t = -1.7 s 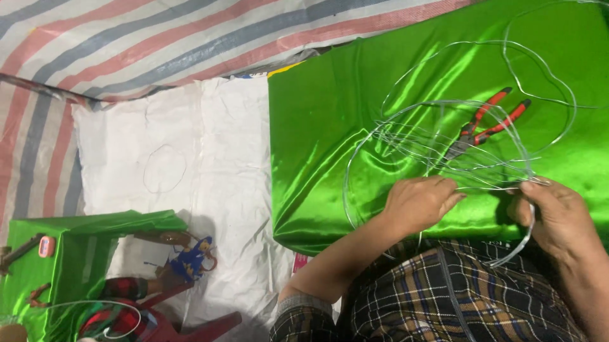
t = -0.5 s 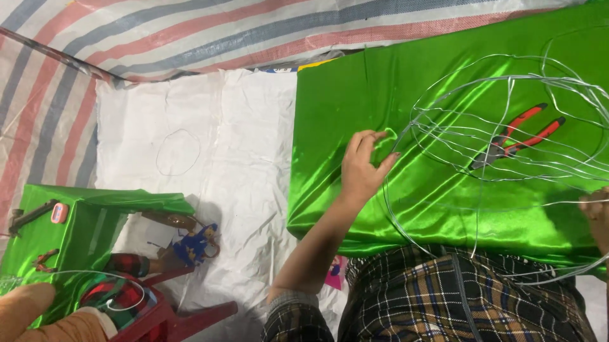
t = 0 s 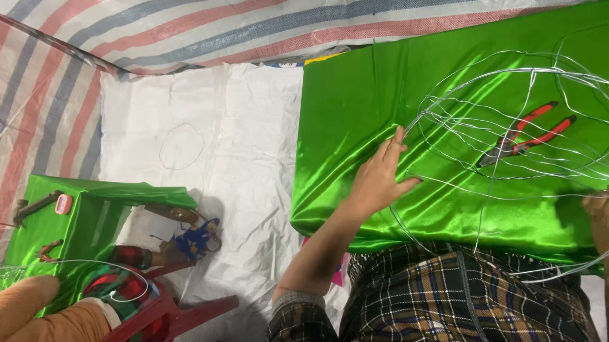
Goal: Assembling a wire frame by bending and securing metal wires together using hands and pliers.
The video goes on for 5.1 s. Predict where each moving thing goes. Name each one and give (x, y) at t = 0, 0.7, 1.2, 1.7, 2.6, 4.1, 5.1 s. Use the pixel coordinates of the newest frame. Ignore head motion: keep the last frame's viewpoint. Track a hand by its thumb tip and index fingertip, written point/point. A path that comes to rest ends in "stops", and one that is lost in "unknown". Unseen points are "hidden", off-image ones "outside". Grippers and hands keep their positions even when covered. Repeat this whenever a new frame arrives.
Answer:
round wire frame with cross wires: (504, 163) (502, 168) (496, 161) (483, 160) (487, 166) (509, 148) (422, 163)
left hand: (417, 183)/(398, 130) (415, 150)/(403, 124) (407, 141)/(400, 122) (400, 137)/(393, 125) (399, 143)/(391, 126) (394, 128)/(388, 123) (393, 118)/(399, 127)

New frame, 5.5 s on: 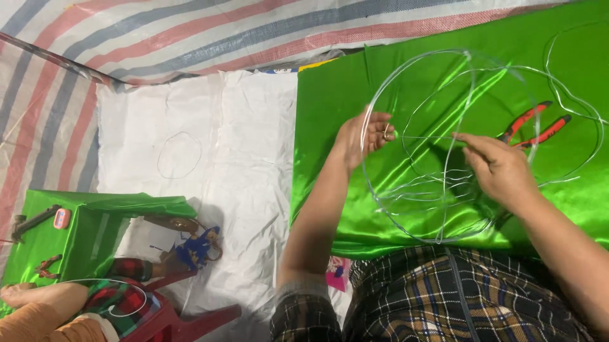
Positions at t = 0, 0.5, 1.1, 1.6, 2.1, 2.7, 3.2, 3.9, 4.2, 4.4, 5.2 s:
round wire frame with cross wires: (449, 150) (485, 127) (491, 120) (492, 120) (495, 128) (494, 118) (498, 119) (501, 121) (501, 120) (501, 123) (502, 161)
left hand: (369, 110)/(391, 120) (373, 147)/(375, 130) (383, 131)/(389, 113) (385, 131)/(393, 117) (387, 137)/(392, 133) (393, 128)/(396, 121) (403, 126)/(404, 122) (410, 129)/(412, 123) (413, 122)/(412, 124) (415, 118)/(413, 124) (432, 112)/(434, 131)
right hand: (466, 154)/(456, 137) (482, 152)/(469, 139) (488, 149)/(477, 139) (486, 149)/(471, 139) (490, 152)/(472, 139) (475, 143)/(483, 143) (476, 146)/(482, 148) (468, 148)/(479, 155) (471, 150)/(479, 151) (473, 148)/(479, 148) (418, 170)/(435, 153)

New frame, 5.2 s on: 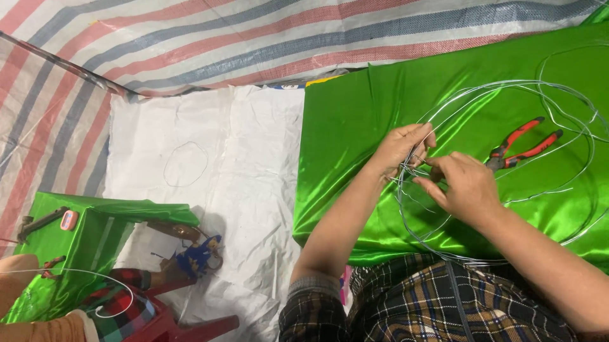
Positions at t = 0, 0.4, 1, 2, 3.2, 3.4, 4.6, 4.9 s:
round wire frame with cross wires: (495, 173) (494, 177) (496, 174) (491, 171) (472, 176) stops
left hand: (429, 126)/(432, 144) (431, 127)/(427, 146) (401, 175)/(401, 161) (397, 164)/(392, 158) (394, 163)/(389, 160) (398, 156)/(391, 146) (397, 167)/(394, 163) (398, 164)/(393, 165)
right hand: (417, 181)/(432, 165) (423, 175)/(426, 174) (424, 176)/(424, 170) (403, 170)/(410, 164) (393, 184)/(400, 178) (391, 188)/(396, 181) (405, 174)/(408, 169) (394, 193)/(400, 187)

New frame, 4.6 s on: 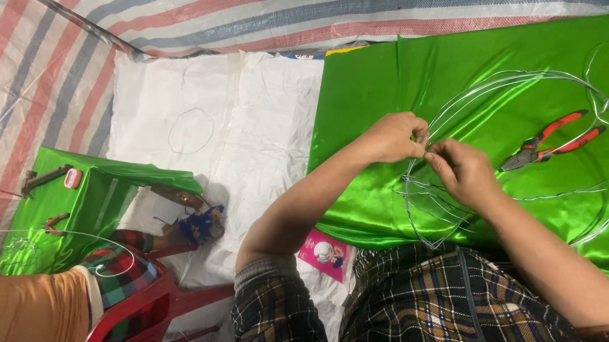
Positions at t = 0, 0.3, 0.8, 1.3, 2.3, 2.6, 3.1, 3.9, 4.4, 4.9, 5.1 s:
round wire frame with cross wires: (509, 167) (508, 167) (503, 167) (504, 168) (509, 104) (488, 111) (485, 119) (429, 107) (411, 109) (400, 104) (402, 98)
red-handled pliers: (546, 144) (546, 144) (546, 144) (546, 144) (546, 144) (546, 144) (546, 144) (546, 144) (543, 141) (596, 158) (603, 181)
left hand: (421, 153)/(418, 148) (422, 150)/(416, 150) (426, 155)/(420, 154) (428, 148)/(428, 143) (384, 116)/(389, 99) (438, 131)/(416, 108) (475, 150)/(451, 157) (429, 135)/(416, 145) (410, 133)/(398, 146) (405, 131)/(387, 146) (410, 134)/(389, 147)
right hand: (428, 160)/(431, 156) (413, 180)/(420, 174) (419, 171)/(419, 177) (417, 172)/(425, 173) (589, 140)/(565, 126) (559, 153)/(541, 131) (559, 155)/(551, 150) outside (536, 154)/(523, 136) (591, 185)/(584, 143) (582, 205)/(596, 201)

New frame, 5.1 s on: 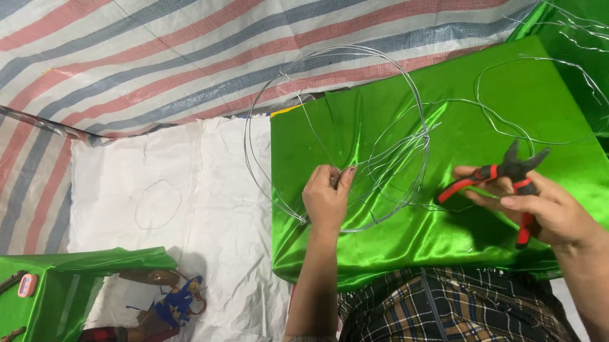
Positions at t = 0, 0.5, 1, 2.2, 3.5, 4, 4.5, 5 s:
round wire frame with cross wires: (337, 141) (340, 152) (348, 146) (367, 161) (371, 170) (364, 149) stops
red-handled pliers: (504, 181) (460, 191) (466, 165) (459, 164) (473, 179) (471, 181) (469, 180) (462, 176)
left hand: (351, 169)/(337, 184) (361, 180)/(346, 188) (369, 181)/(351, 192) (400, 176)/(384, 162) (426, 163)/(419, 173) (429, 149)/(426, 162) (435, 149)/(427, 161) (429, 151)/(427, 163)
right hand: (501, 202)/(509, 197) (459, 203)/(444, 190) (478, 191)/(484, 175) (468, 182)/(479, 171) (494, 201)/(470, 176) (492, 204)/(471, 171) (482, 205)/(465, 179) (473, 201)/(461, 180)

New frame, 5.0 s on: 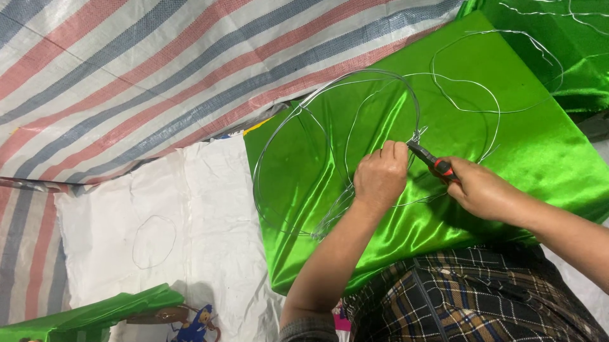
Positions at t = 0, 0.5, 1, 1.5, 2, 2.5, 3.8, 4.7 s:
round wire frame with cross wires: (337, 156) (332, 159) (331, 159) (337, 163) (340, 167) (343, 170) (392, 182) (406, 210)
red-handled pliers: (435, 163) (443, 171) (442, 169) (445, 169) (442, 166) (445, 166) (493, 186) (493, 186)
left hand: (397, 146)/(397, 158) (396, 146)/(385, 156) (398, 147)/(390, 162) (405, 152)/(394, 162) (406, 155)/(396, 164) (402, 156)/(396, 165) (410, 146)/(409, 145) (426, 151)/(415, 137)
right hand: (451, 185)/(437, 166) (458, 189)/(440, 175) (457, 185)/(439, 172) (461, 185)/(442, 167) (457, 186)/(442, 174) (463, 187)/(448, 167) (444, 129)/(426, 132) (432, 147)/(427, 144)

